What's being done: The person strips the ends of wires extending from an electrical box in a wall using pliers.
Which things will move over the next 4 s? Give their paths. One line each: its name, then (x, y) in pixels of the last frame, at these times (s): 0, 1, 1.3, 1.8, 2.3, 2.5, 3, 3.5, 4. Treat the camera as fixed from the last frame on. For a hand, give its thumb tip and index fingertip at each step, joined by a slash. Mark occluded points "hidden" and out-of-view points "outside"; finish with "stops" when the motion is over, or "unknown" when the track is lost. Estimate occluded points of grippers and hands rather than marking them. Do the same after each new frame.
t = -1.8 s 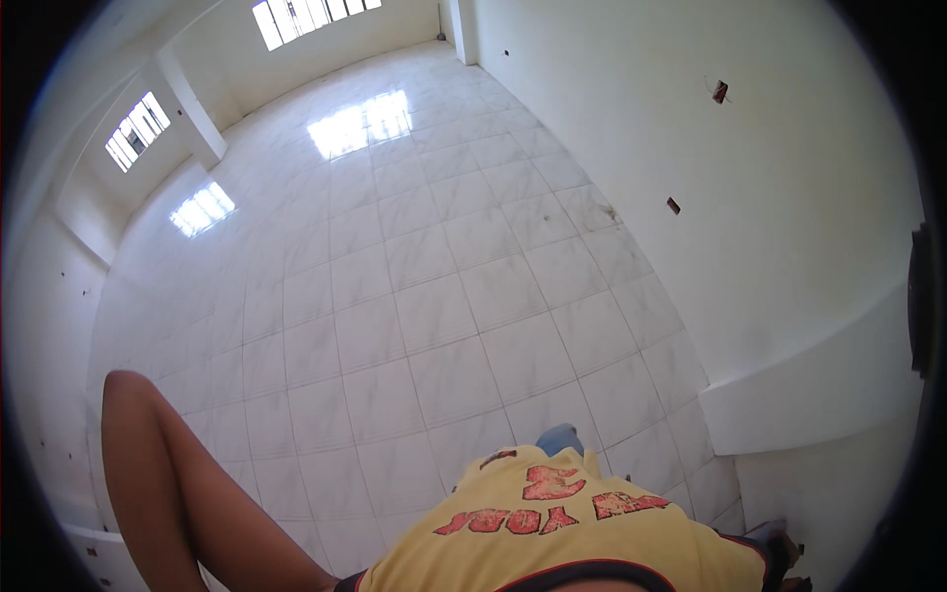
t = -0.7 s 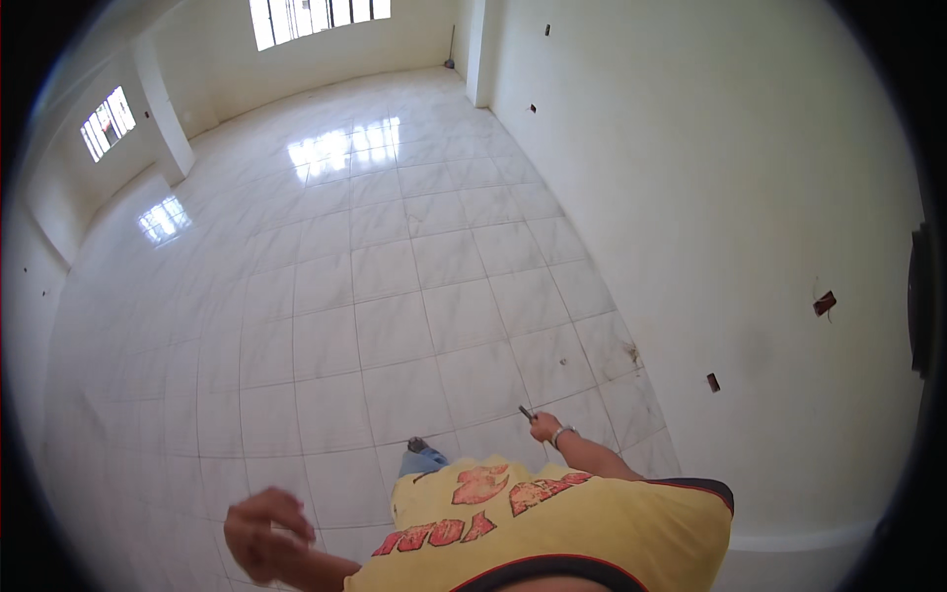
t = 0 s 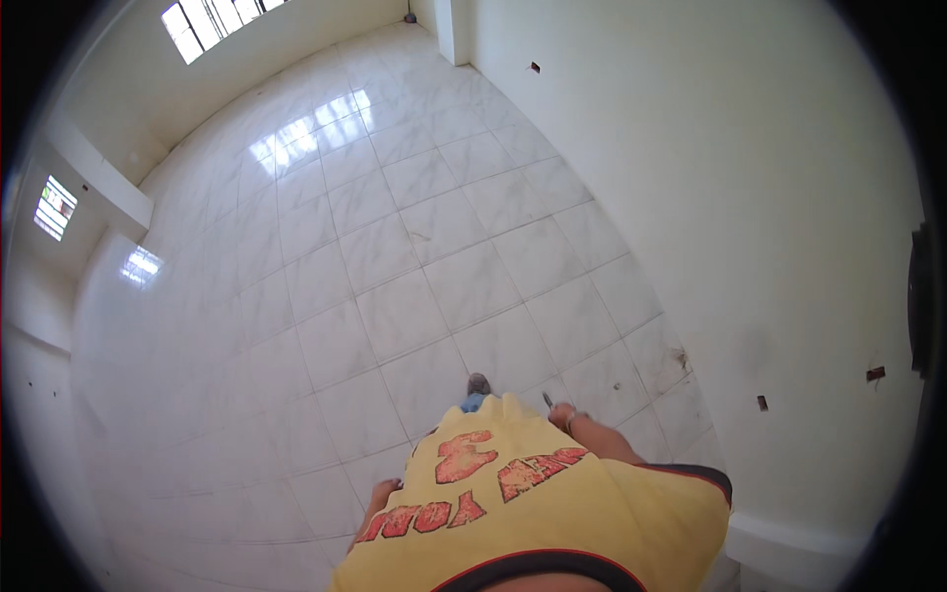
orange-handled pliers: (549, 403) (460, 278) (414, 179) (378, 103) (407, 150) (416, 152) (451, 115) (410, 140) (438, 113)
left hand: (406, 482)/(405, 479) (304, 274)/(305, 279) (292, 192)/(292, 196) (306, 170)/(306, 172) (315, 108)/(315, 112) (362, 85)/(362, 89) (497, 22)/(500, 26) (534, 3)/(536, 6) outside
right hand: (552, 425)/(551, 423) (457, 291)/(460, 295) (417, 187)/(418, 191) (378, 106)/(380, 107) (395, 153)/(396, 157) (401, 154)/(403, 157) (449, 113)/(450, 116) (406, 135)/(403, 136) (430, 110)/(426, 111)

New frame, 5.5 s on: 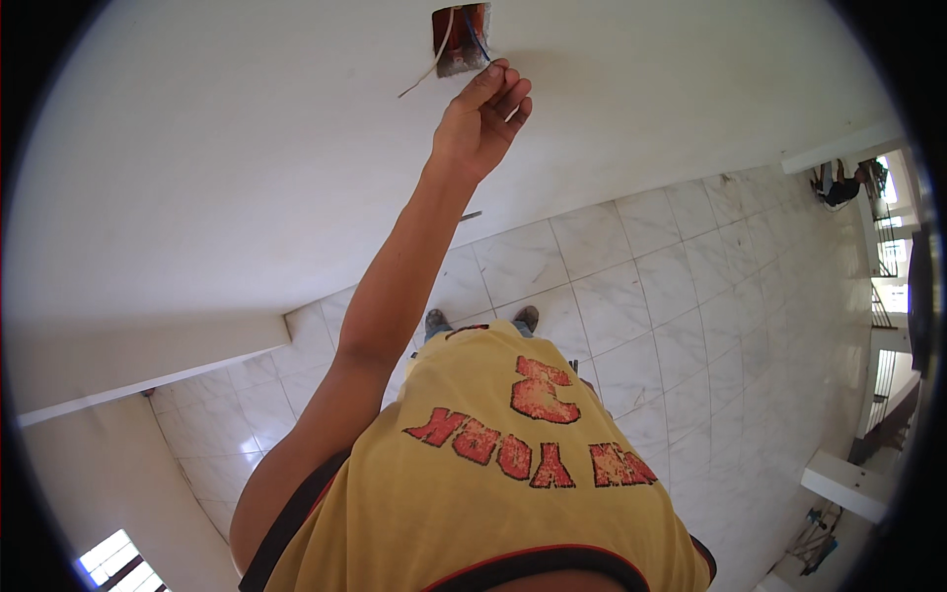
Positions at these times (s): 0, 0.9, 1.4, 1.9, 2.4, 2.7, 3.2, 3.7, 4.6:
orange-handled pliers: (574, 366) (568, 363) (575, 361) (570, 360) (571, 375) (571, 363) (602, 344) (601, 350) (573, 388)
blue wire: (478, 41) (484, 42) (489, 53) (489, 53) (489, 53) (489, 53) (489, 53) (476, 56) (453, 62)
white wire: (436, 59) (436, 59) (432, 64) (468, 97) (477, 66) (484, 47) stops
left hand: (495, 71)/(502, 67) (504, 79)/(506, 86) (408, 101)/(438, 86) (447, 95)/(457, 86) (456, 94)/(465, 89) (485, 134)/(498, 125) (495, 99)/(479, 84) (440, 61)/(442, 59) (446, 66)/(444, 68)
right hand: (565, 382)/(565, 386) (564, 377)/(562, 383) (568, 372)/(567, 380) (565, 371)/(562, 372) (563, 389)/(563, 391) (561, 377)/(561, 379) (595, 350)/(593, 350) (599, 363)/(600, 366) (564, 385)/(563, 386)

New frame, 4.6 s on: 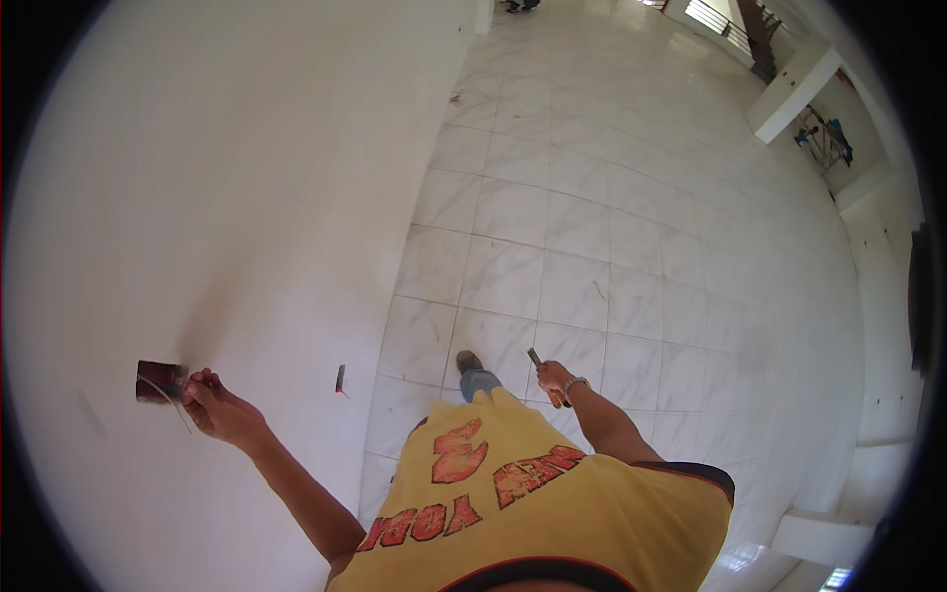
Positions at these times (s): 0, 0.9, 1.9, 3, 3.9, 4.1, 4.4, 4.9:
orange-handled pliers: (543, 370) (577, 398) hidden hidden (574, 29) (574, 52) (570, 44) (563, 29)
left hand: (189, 383)/(191, 379) (480, 303)/(479, 306) (505, 126)/(505, 133) (483, 8)/(484, 11) outside outside stops
right hand: (534, 377)/(536, 378) (567, 420)/(564, 416) (603, 246)/(604, 248) (576, 110)/(579, 113) (571, 27)/(570, 30) (576, 57)/(577, 57) (580, 57)/(581, 58) (563, 31)/(563, 32)

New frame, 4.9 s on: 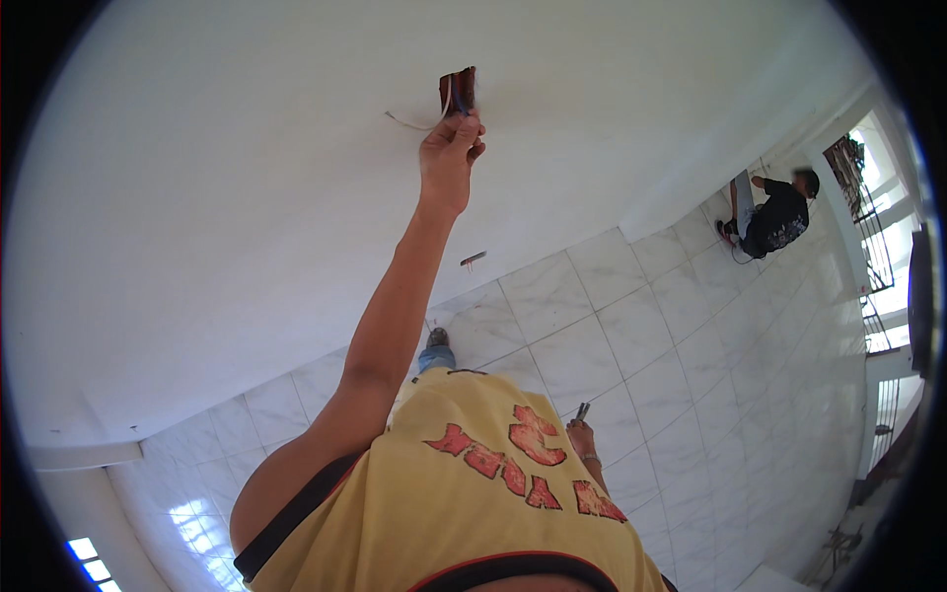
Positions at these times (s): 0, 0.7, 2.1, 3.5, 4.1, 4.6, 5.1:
orange-handled pliers: (580, 416) hidden (561, 422) (548, 426) (549, 430) stops
white wire: (428, 127) (428, 127) (453, 136) (452, 137) (461, 144) (443, 156) (450, 128)
left hand: (472, 118)/(476, 120) (477, 125)/(476, 129) (462, 166)/(468, 162) (459, 180)/(459, 179) (456, 175)/(458, 181) (438, 175)/(442, 179) (445, 153)/(451, 156)
right hand: (571, 422)/(569, 422) (540, 441)/(539, 442) (551, 431)/(548, 433) (541, 435)/(538, 436) stops

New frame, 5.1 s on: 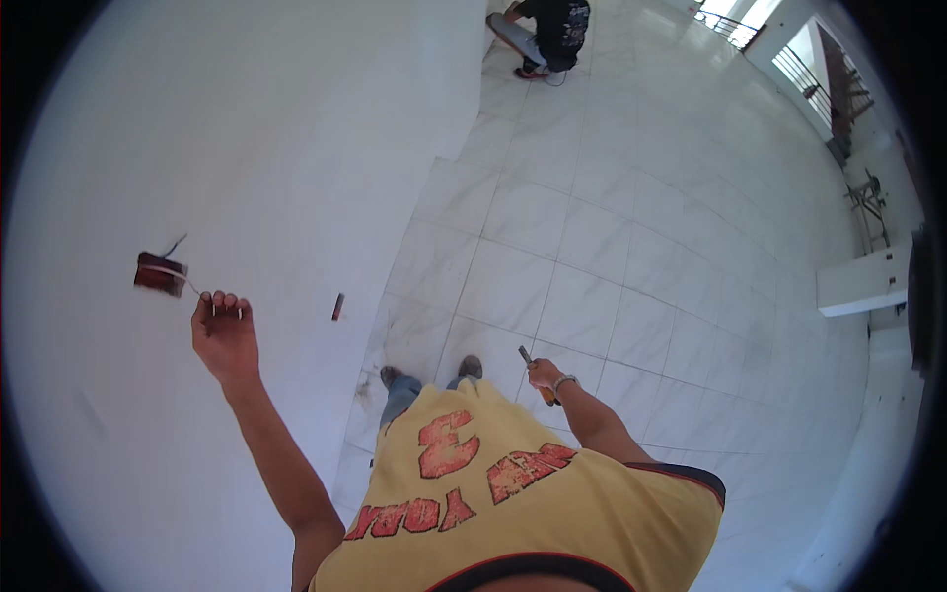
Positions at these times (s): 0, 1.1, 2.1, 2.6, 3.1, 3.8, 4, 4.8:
orange-handled pliers: (534, 369) (535, 351) (468, 313) (278, 236) (210, 250) (229, 237) (219, 250) (218, 236)
white wire: (185, 280) (162, 320) stops
left hand: (202, 299)/(208, 296) (164, 239)/(169, 239) (169, 241)/(180, 244) (170, 241)/(181, 247) (170, 242)/(184, 248) (167, 245)/(179, 250) stops
right hand: (530, 378)/(530, 373) (532, 360)/(528, 358) (463, 321)/(460, 314) (262, 242)/(262, 235) (197, 258)/(191, 242) (201, 237)/(207, 232) (206, 261)/(187, 236) (189, 240)/(198, 238)

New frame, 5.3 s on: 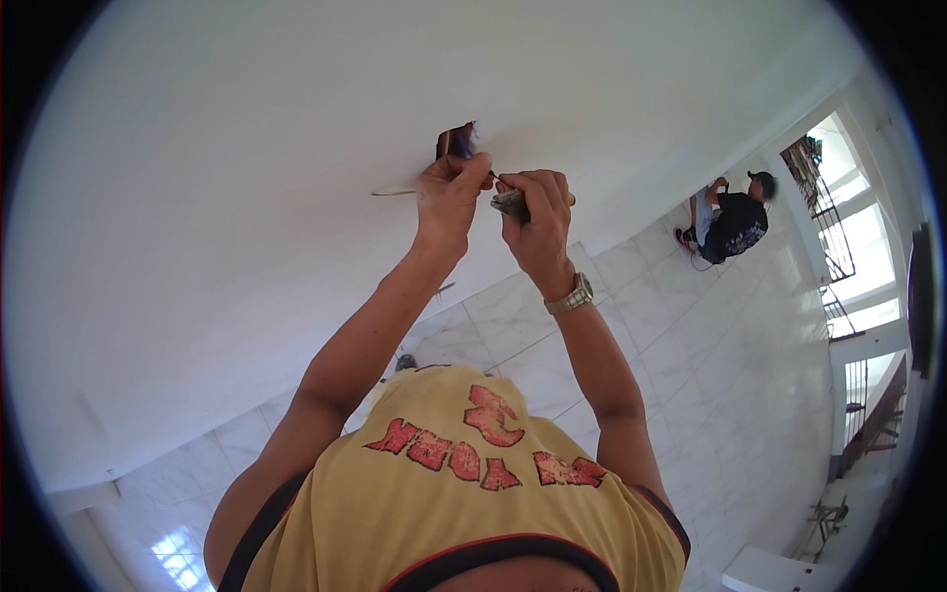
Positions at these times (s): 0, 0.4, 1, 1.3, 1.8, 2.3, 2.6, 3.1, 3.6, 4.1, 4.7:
orange-handled pliers: (518, 203) (515, 204) (519, 189) (523, 187) (546, 201) (543, 262) (530, 280) (532, 285) (516, 249) stops
blue wire: (491, 173) (488, 174) (492, 163) (476, 152) (485, 155) (479, 146) stops
white wire: (404, 191) (404, 191) (404, 191) (404, 191) (404, 191) (404, 191) (430, 178) (451, 180) (466, 185) stops
left hand: (484, 155)/(477, 170) (483, 154)/(476, 171) (485, 153)/(480, 166) (482, 157)/(481, 159) (486, 154)/(484, 159) (449, 203)/(456, 192) (406, 196)/(421, 180) (456, 209)/(462, 204) (481, 202)/(483, 197) (472, 190)/(480, 189) (479, 197)/(477, 198)
right hand: (509, 195)/(507, 179) (503, 197)/(504, 178) (502, 182)/(508, 171) (505, 167)/(498, 176) (531, 173)/(522, 184) (532, 237)/(526, 242) (521, 257)/(515, 261) (520, 263)/(514, 264) (495, 236)/(512, 220) (502, 229)/(501, 238) (497, 227)/(491, 233)

